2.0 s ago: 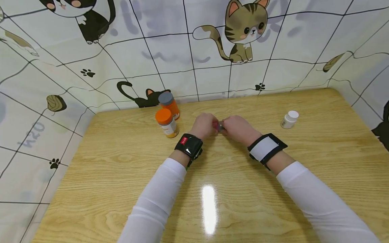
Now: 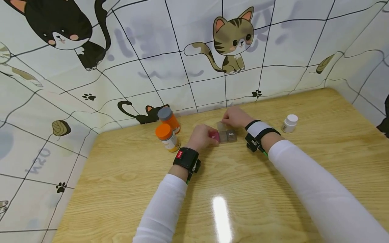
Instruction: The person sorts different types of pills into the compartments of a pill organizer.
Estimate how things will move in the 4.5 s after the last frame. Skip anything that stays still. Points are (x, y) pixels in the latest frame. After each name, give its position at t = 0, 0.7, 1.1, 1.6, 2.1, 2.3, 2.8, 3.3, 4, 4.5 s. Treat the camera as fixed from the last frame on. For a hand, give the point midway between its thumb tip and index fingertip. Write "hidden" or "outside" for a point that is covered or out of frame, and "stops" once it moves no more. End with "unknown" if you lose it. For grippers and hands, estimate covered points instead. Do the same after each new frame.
white-labeled pill bottle: (170, 141) (170, 141) (170, 141) (170, 141) (170, 141) (170, 140) (173, 139) (222, 147) (224, 157) (225, 158)
orange bottle cap: (164, 131) (164, 131) (164, 131) (164, 131) (164, 131) (163, 130) (165, 127) (219, 133) (223, 146) (224, 147)
left hand: (221, 138) (221, 137) (219, 137) (216, 131) (150, 124) (163, 134) (176, 133) (225, 140) (229, 152) (230, 154)
right hand: (228, 124) (234, 125) (235, 140) (238, 140) (242, 140) (243, 141) (244, 140) (238, 132) (227, 148) (227, 149)

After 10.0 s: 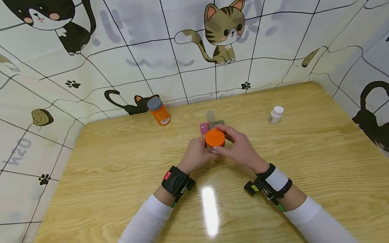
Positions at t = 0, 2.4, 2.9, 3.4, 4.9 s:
white-labeled pill bottle: (215, 149) (216, 147) (216, 146) (216, 146) (237, 130)
orange bottle cap: (215, 138) hidden (276, 149) (280, 146) (280, 146)
left hand: (221, 147) (222, 146) (222, 146) (222, 147) (207, 127)

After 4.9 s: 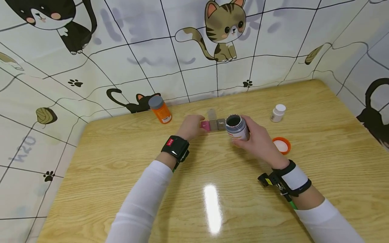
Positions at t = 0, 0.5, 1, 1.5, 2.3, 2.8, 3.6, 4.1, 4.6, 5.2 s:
white-labeled pill bottle: (238, 129) (238, 124) (225, 118) (221, 117) (222, 113) (222, 113) (222, 117) (230, 125) (222, 149) (220, 153)
right hand: (238, 129) (241, 124) (231, 113) (223, 112) (219, 112) (220, 111) (224, 112) (230, 126) (221, 150) (219, 153)

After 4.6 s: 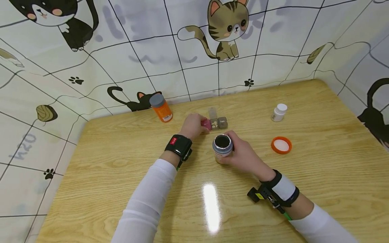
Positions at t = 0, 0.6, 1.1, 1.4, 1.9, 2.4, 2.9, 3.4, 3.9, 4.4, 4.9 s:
white-labeled pill bottle: (223, 148) (221, 153) (221, 153) (221, 152) (221, 152) (222, 152) (222, 152) (222, 152) (222, 153) (222, 156) (222, 157)
orange bottle cap: (281, 145) (281, 145) (281, 145) (281, 145) (281, 145) (280, 144) (282, 145) (245, 141) (230, 141) (222, 146) (222, 145)
left hand: (211, 126) (211, 126) (208, 118) (221, 146) (227, 151) stops
right hand: (223, 149) (220, 152) (220, 152) (220, 152) (222, 153) (276, 138) (284, 146) (247, 143) (231, 143) (221, 148) (220, 148)

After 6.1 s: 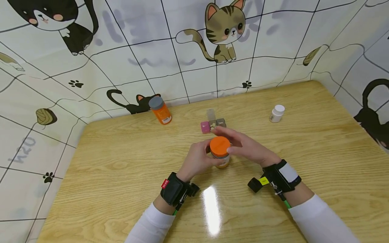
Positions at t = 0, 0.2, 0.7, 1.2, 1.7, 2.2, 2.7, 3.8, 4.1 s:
right hand: (221, 137) (219, 141) (219, 145) (222, 138) (220, 146) (222, 141) (220, 145) (219, 145) (221, 138)

